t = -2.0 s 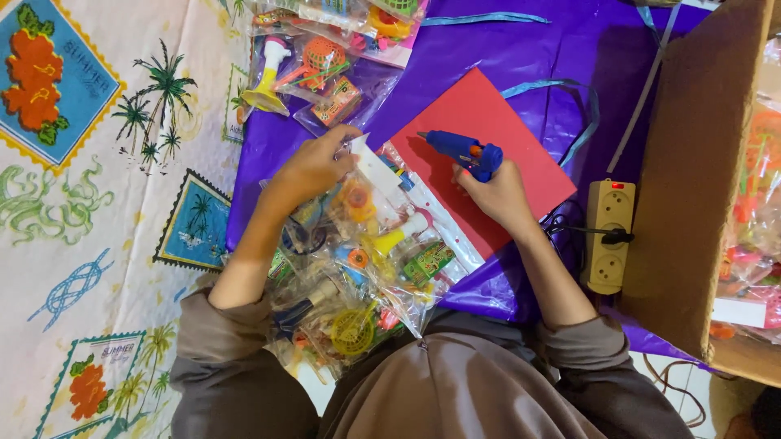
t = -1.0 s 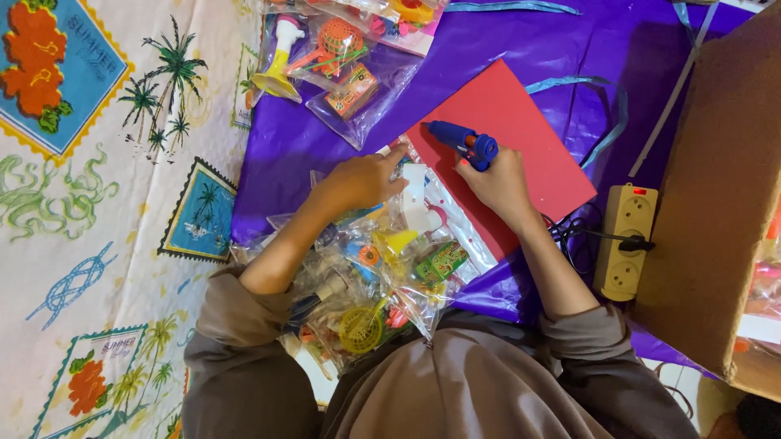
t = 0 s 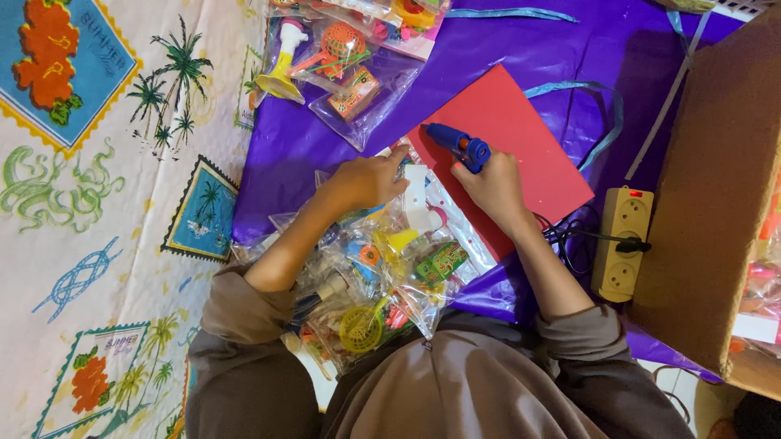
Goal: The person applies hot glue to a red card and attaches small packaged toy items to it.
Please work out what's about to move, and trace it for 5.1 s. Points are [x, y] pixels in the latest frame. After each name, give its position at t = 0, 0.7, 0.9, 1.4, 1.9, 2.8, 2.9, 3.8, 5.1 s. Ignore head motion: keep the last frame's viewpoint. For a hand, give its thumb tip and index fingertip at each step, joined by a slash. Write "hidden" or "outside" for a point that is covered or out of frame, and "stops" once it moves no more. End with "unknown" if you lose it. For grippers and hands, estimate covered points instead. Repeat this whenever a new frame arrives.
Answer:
blue hot glue gun: [459, 143] [458, 144] [458, 143] [479, 137] [479, 167] [461, 176] [461, 175] [461, 174] [471, 180]
clear toy packet with blue card and white header: [379, 209] [377, 209] [378, 210] [380, 208] [416, 258] [406, 254] [405, 253] [406, 251] [417, 256]
left hand: [401, 181]/[404, 150] [399, 180]/[402, 150] [400, 180]/[402, 150] [401, 180]/[403, 145] [474, 205]/[440, 212] [464, 200]/[434, 209] [464, 199]/[433, 210] [464, 198]/[433, 214] [476, 206]/[442, 220]
right hand: [454, 164]/[468, 169] [453, 167]/[464, 159] [453, 166]/[461, 157] [462, 153]/[473, 180] [475, 190]/[480, 158] [462, 191]/[472, 169] [462, 190]/[473, 170] [458, 190]/[473, 167] [472, 191]/[478, 168]

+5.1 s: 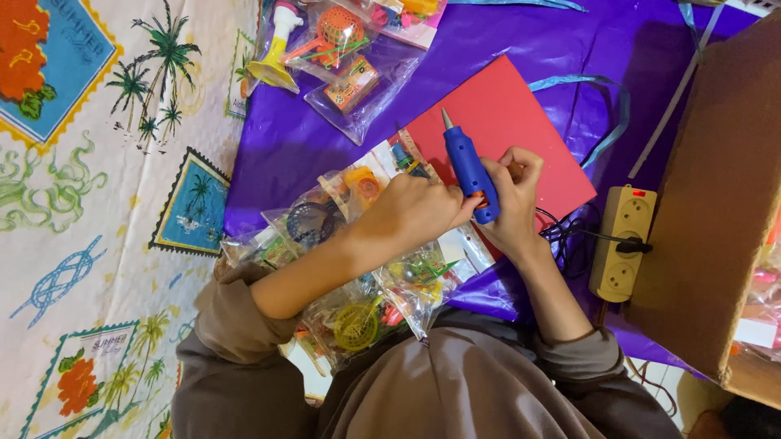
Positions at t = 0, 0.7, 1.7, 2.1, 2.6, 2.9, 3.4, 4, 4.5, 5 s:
blue hot glue gun: [470, 172] [473, 164] [495, 166] [483, 172] [481, 168] [477, 170] [468, 173] [483, 166] [474, 165] [485, 166]
clear toy packet with blue card and white header: [412, 250] [415, 247] hidden hidden [416, 255] [412, 253] [402, 246] [411, 242] [409, 241] [399, 231]
left hand: [475, 200]/[439, 212] [482, 188]/[448, 201] [476, 194]/[515, 180] [476, 197]/[495, 187] [470, 203]/[459, 192] [464, 201]/[451, 191] [454, 198]/[438, 187] [455, 200]/[449, 187] [451, 199]/[448, 189] [459, 198]/[488, 197]
right hand: [470, 183]/[477, 159] [468, 183]/[480, 159] [480, 188]/[485, 172] [477, 200]/[482, 171] [474, 193]/[490, 160] [477, 193]/[489, 161] [485, 194]/[482, 163] [484, 186]/[497, 156] [474, 186]/[487, 158] [473, 192]/[489, 162]

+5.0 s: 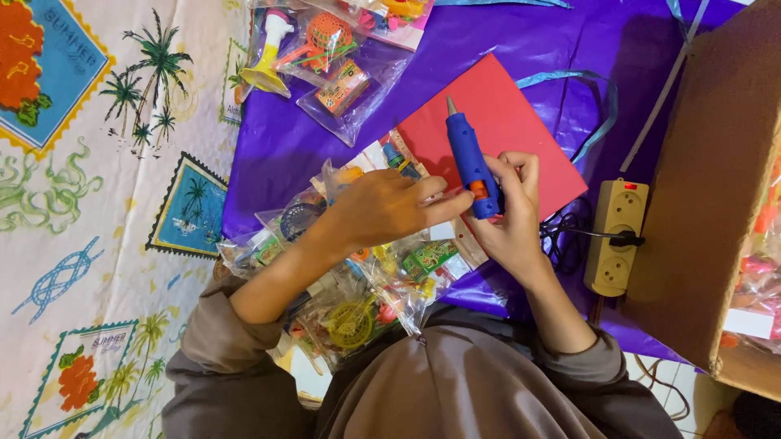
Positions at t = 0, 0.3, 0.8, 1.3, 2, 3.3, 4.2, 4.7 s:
blue hot glue gun: [471, 163] [459, 184] [480, 163] [484, 160] [469, 180] [440, 138] [425, 126] [414, 122]
long translucent glue stick: [669, 84] [669, 84] [669, 84] [669, 84] [680, 74] [590, 118] [558, 264] [555, 255]
clear toy packet with blue card and white header: [387, 230] [358, 214] [355, 216] [390, 249] [413, 250] [403, 219] [393, 216] [399, 209]
left hand: [445, 196]/[473, 194] [449, 204]/[484, 211] [429, 185]/[482, 188] [444, 169]/[465, 154] [460, 176]/[487, 184] [433, 134]/[426, 170] [413, 126]/[417, 161] [425, 128]/[417, 147]
right hand: [461, 190]/[475, 159] [462, 203]/[464, 173] [477, 182]/[492, 154] [470, 183]/[488, 146] [630, 145]/[659, 127] [591, 96]/[589, 73] [510, 240]/[501, 200] [504, 208]/[490, 185]

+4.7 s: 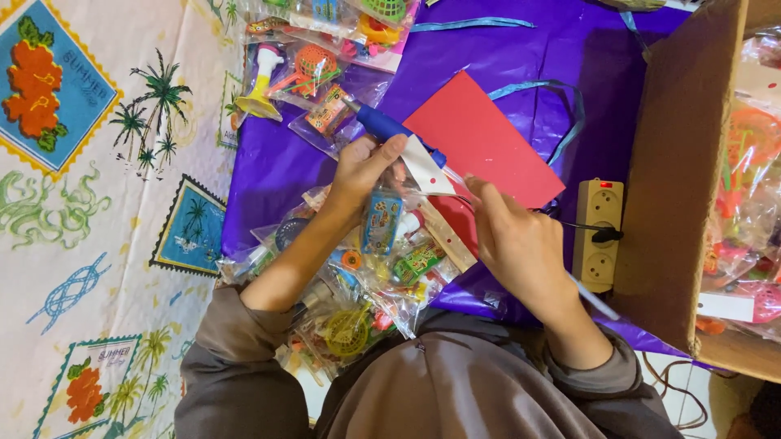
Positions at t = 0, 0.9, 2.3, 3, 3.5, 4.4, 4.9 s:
blue hot glue gun: [395, 133] [412, 149] [421, 153] [424, 159] [417, 161] [418, 151] [413, 147]
long translucent glue stick: [532, 245] [536, 259] hidden hidden hidden [513, 239] [512, 245]
clear toy packet with blue card and white header: [387, 213] [390, 225] [386, 240] [381, 245] [371, 243] [376, 240] [378, 240]
left hand: [405, 137]/[401, 155] [426, 162]/[415, 163] [427, 169]/[426, 160] [428, 178]/[428, 168] [427, 183]/[424, 172] [432, 175]/[426, 169] [426, 170]/[421, 167]
right hand: [484, 207]/[469, 186] [468, 192]/[467, 173] [470, 199]/[451, 172] [471, 201]/[464, 171] [461, 199]/[454, 178] [471, 186]/[460, 196] [466, 182]/[456, 188]

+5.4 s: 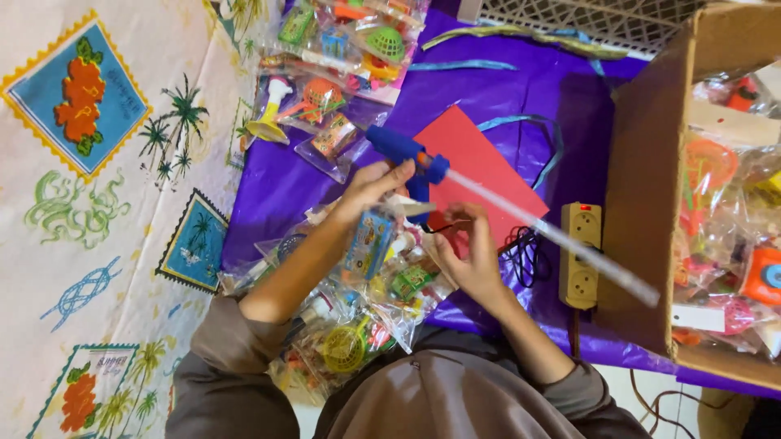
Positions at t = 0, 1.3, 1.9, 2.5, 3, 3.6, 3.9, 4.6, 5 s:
blue hot glue gun: [404, 151] [469, 173] [429, 174] [425, 173] [423, 172] [422, 172] [421, 173] [424, 173] [428, 169]
long translucent glue stick: [549, 232] [531, 293] [562, 224] [551, 231] [549, 230] [547, 228] [545, 230] [549, 240] [511, 268]
clear toy packet with blue card and white header: [372, 239] [345, 230] [336, 234] [343, 232] [345, 231] [343, 231] [343, 231] [345, 231] [363, 256]
left hand: [409, 164]/[404, 191] [375, 168]/[380, 175] [364, 202]/[367, 191] [368, 200]/[370, 194] [365, 198]/[370, 194] [363, 197]/[370, 195] [363, 196]/[371, 195] [365, 197]/[372, 197] [405, 207]/[413, 213]
right hand: [436, 236]/[448, 206] [452, 187]/[459, 181] [412, 184]/[433, 194] [415, 184]/[430, 195] [414, 184]/[429, 195] [413, 184]/[428, 194] [415, 185]/[430, 196] [419, 187]/[429, 193] [425, 186]/[432, 179]

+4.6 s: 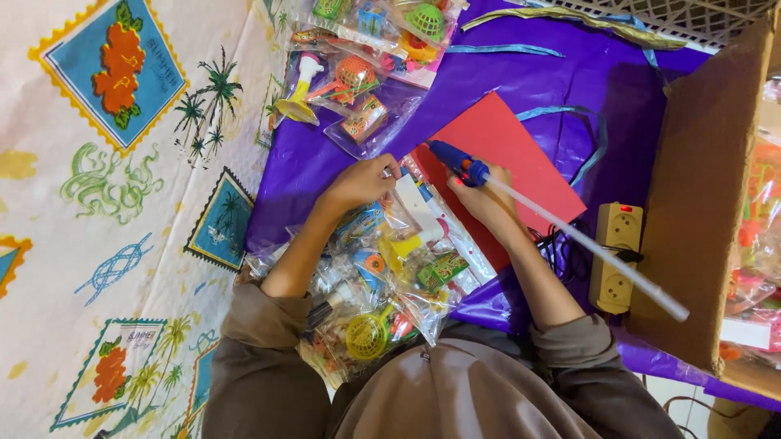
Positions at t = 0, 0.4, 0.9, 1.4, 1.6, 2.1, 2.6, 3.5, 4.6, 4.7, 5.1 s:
long translucent glue stick: [589, 243] [545, 269] [521, 300] [530, 300] [578, 253] [596, 233] [587, 228] [581, 232] [583, 229] [581, 230] [575, 234]
clear toy packet with blue card and white header: [371, 218] [393, 247] [453, 280] [450, 289] [431, 298] [353, 215] stops
left hand: [394, 184]/[401, 184] [441, 199]/[448, 205] [489, 211]/[499, 222] [496, 222]/[503, 233] [487, 235]/[491, 242] [379, 175]/[384, 159] [378, 173]/[395, 160] stops
right hand: [452, 177]/[462, 184] [459, 176]/[467, 169] [457, 162]/[464, 164] [450, 174]/[460, 167] [454, 160]/[468, 175] [449, 169]/[464, 183] [447, 172]/[457, 176] [449, 175]/[460, 184] stops

